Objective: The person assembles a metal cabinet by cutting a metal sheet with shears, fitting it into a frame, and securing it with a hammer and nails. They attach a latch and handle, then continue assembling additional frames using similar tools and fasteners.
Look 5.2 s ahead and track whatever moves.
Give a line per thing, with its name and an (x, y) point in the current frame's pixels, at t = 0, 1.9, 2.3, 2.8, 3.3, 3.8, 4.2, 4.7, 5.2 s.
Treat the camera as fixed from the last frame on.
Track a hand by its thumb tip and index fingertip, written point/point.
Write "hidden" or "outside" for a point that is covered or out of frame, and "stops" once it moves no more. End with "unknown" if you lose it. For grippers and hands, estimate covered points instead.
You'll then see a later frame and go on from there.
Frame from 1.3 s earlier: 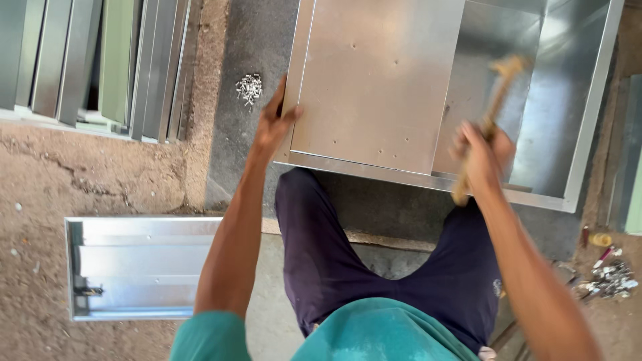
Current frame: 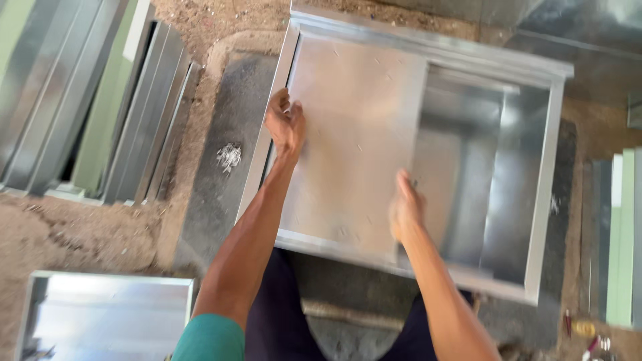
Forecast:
wooden-handled claw hammer: hidden hidden (472, 342) (591, 336) (575, 271) (429, 174) (519, 338) outside outside
plain metal door panel: (351, 145) (335, 166) (325, 179) (317, 174) (317, 171) (332, 148) (337, 146) (328, 136) (328, 136)
left hand: (297, 100)/(287, 88) (283, 161)/(260, 139) (397, 216)/(387, 174) (283, 158)/(261, 139) (257, 156)/(252, 145) (264, 156)/(253, 129) (313, 191)/(299, 163) (490, 272)/(494, 255) outside
right hand: (407, 175)/(401, 180) (475, 254)/(477, 247) (456, 348)/(468, 342) outside/(612, 356) (601, 296)/(598, 292) (412, 199)/(420, 200) (490, 358)/(494, 358) unknown

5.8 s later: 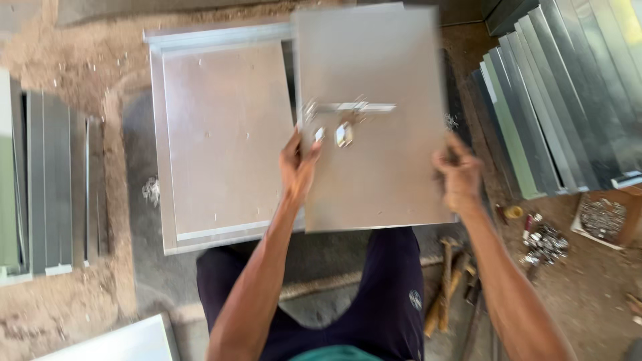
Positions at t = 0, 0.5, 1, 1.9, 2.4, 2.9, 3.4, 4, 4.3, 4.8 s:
wooden-handled claw hammer: (446, 281) (446, 281) (446, 281) (470, 76) (446, 61) (456, 218) (441, 244) stops
metal door panel with bolt latch: (371, 118) (349, 123) (346, 138) (348, 130) (345, 131) (351, 125) (328, 121) (279, 147) (279, 148) (349, 125)
left hand: (322, 140)/(313, 125) (313, 153)/(291, 136) (308, 140)/(284, 127) (412, 113)/(414, 99) (404, 118)/(404, 107) (322, 137)/(305, 134) (278, 129)/(276, 137) (239, 159)/(214, 160) (238, 159)/(214, 155) (309, 138)/(284, 126)
right hand: (437, 158)/(449, 137) (405, 152)/(417, 133) (462, 181)/(464, 176) (453, 110)/(465, 88) (430, 67)/(433, 54) (451, 236)/(456, 219) (442, 136)/(445, 130) (377, 45)/(359, 48) (374, 46)/(359, 47) (412, 112)/(421, 110)

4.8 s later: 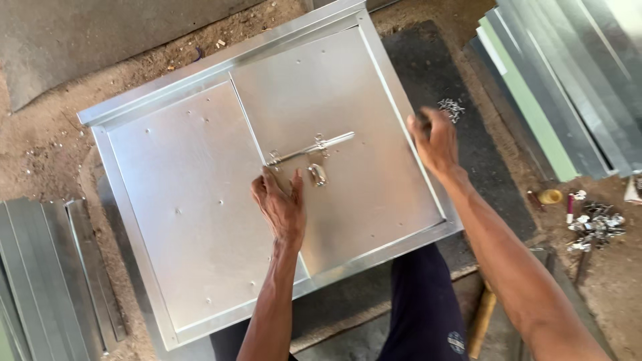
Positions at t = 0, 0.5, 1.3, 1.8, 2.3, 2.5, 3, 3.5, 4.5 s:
metal door panel with bolt latch: (336, 150) (335, 149) (327, 162) (327, 162) (327, 162) (327, 162) (327, 162) (327, 162) (326, 149)
sheet-metal cabinet body: (271, 170) (271, 170) (307, 190) (264, 173) (291, 135) (299, 120) (299, 124) (300, 121) (274, 168)
short dark iron bar: (582, 266) (582, 266) (582, 266) (551, 258) (389, 75) (383, 77) (376, 64) (372, 60) hidden
left hand: (294, 177)/(263, 170) (289, 181)/(287, 184) (328, 290)/(320, 279) (319, 50)/(304, 26) (341, 54)/(312, 60) (341, 54)/(319, 56) (337, 56)/(308, 60) (336, 53)/(307, 57) (289, 186)/(267, 169)
right hand: (407, 116)/(418, 108) (405, 126)/(412, 137) (583, 268)/(588, 274) (542, 255)/(539, 252) (406, 82)/(400, 68) (378, 82)/(382, 71) (372, 79)/(375, 65) (363, 78)/(365, 64) (454, 215)/(459, 208)

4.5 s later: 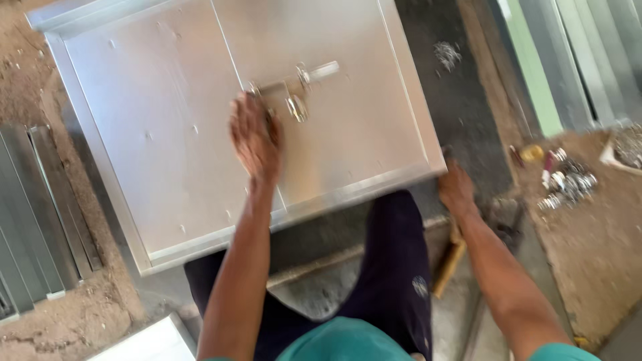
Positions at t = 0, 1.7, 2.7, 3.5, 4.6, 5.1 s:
wooden-handled claw hammer: (451, 191) (42, 16) (482, 251) stops
maroon marker pen: (516, 155) (516, 155) (516, 155) (516, 155) (315, 114) (315, 99)
small chrome latch keeper: hidden hidden (455, 222) (474, 213) (196, 123) (192, 113)
left hand: (274, 118)/(251, 97) (105, 91)/(90, 90) (444, 217)/(441, 218) (457, 230)/(463, 224) (229, 129)/(225, 117) (226, 114)/(221, 104)
right hand: (439, 166)/(445, 160) (94, 25)/(68, 5) (526, 212)/(526, 216) (538, 156)/(532, 151) (309, 104)/(317, 78) (294, 109)/(311, 84)

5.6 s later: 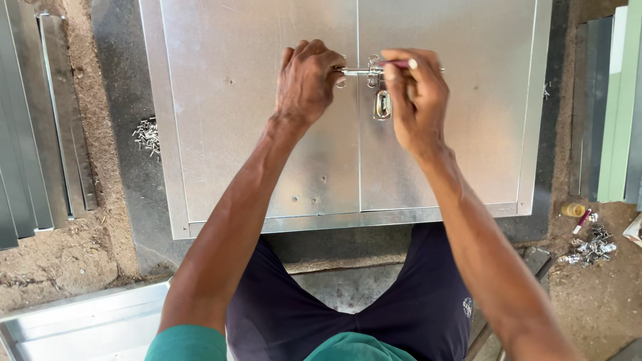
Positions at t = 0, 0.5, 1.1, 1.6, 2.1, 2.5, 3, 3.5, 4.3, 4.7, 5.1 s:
plain metal door panel: (256, 100) (256, 100) (256, 100) (256, 100) (256, 100) (256, 100) (233, 81) (206, 59) outside outside hidden
metal door panel with bolt latch: (446, 90) (446, 90) (446, 90) (440, 83) (444, 67) (394, 87) (242, 96) (312, 75) outside outside hidden
sheet-metal cabinet body: (351, 95) (351, 95) (351, 95) (351, 95) (351, 95) (351, 95) (351, 95) (351, 95) (351, 95) (351, 95) (317, 114)
maroon marker pen: (399, 64) (359, 56) (359, 74) (426, 59) (417, 66) (597, 48) hidden hidden (160, 332) (332, 323) (517, 269)
small chrome latch keeper: (340, 72) (344, 73) (346, 71) (269, 72) (326, 110) (375, 103) (448, 91) stops
left hand: (339, 74)/(341, 63) (343, 94)/(342, 56) (341, 94)/(340, 54) (271, 71)/(271, 55) (364, 130)/(315, 94) (297, 154)/(281, 90) (172, 168)/(141, 111) (246, 104)/(232, 116) outside (291, 253)/(278, 236) (416, 225)/(406, 195)
right hand: (390, 68)/(386, 57) (352, 59)/(351, 50) (352, 79)/(353, 72) (412, 62)/(415, 52) (429, 64)/(412, 51) (562, 41)/(582, 26) (386, 97)/(393, 84) (372, 107)/(375, 105) outside/(135, 356) (342, 346)/(341, 329) (538, 267)/(534, 267)

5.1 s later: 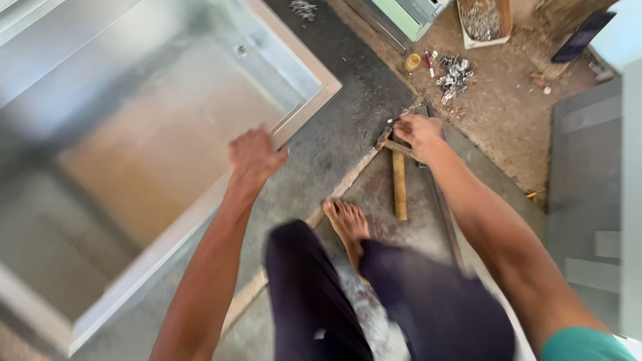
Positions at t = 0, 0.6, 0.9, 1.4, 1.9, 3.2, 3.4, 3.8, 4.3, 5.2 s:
sheet-metal cabinet body: (140, 140) (190, 106) (154, 111) (139, 81) stops
long-handled iron tongs: (441, 206) (441, 206) (441, 205) (359, 144) (136, 92) (184, 102) (197, 108) (172, 93) (211, 53) (83, 114)
maroon marker pen: (395, 121) (409, 114) (409, 114) hidden hidden hidden hidden hidden hidden hidden
left hand: (289, 154)/(264, 139) (282, 175)/(257, 166) (279, 182)/(255, 174) (440, 248)/(393, 251) (88, 96)/(101, 137) (169, 127)/(187, 148) (185, 150)/(189, 149) (150, 134)/(156, 141) (199, 117)/(207, 133) (87, 111)/(130, 103)
right hand: (392, 102)/(390, 106) (431, 233)/(473, 187) (444, 241)/(470, 215) (540, 310)/(527, 310) (128, 98)/(129, 110) (111, 173)/(149, 168) (127, 191)/(154, 190) (76, 153)/(121, 151) (167, 88)/(187, 112) (80, 73)/(104, 67)

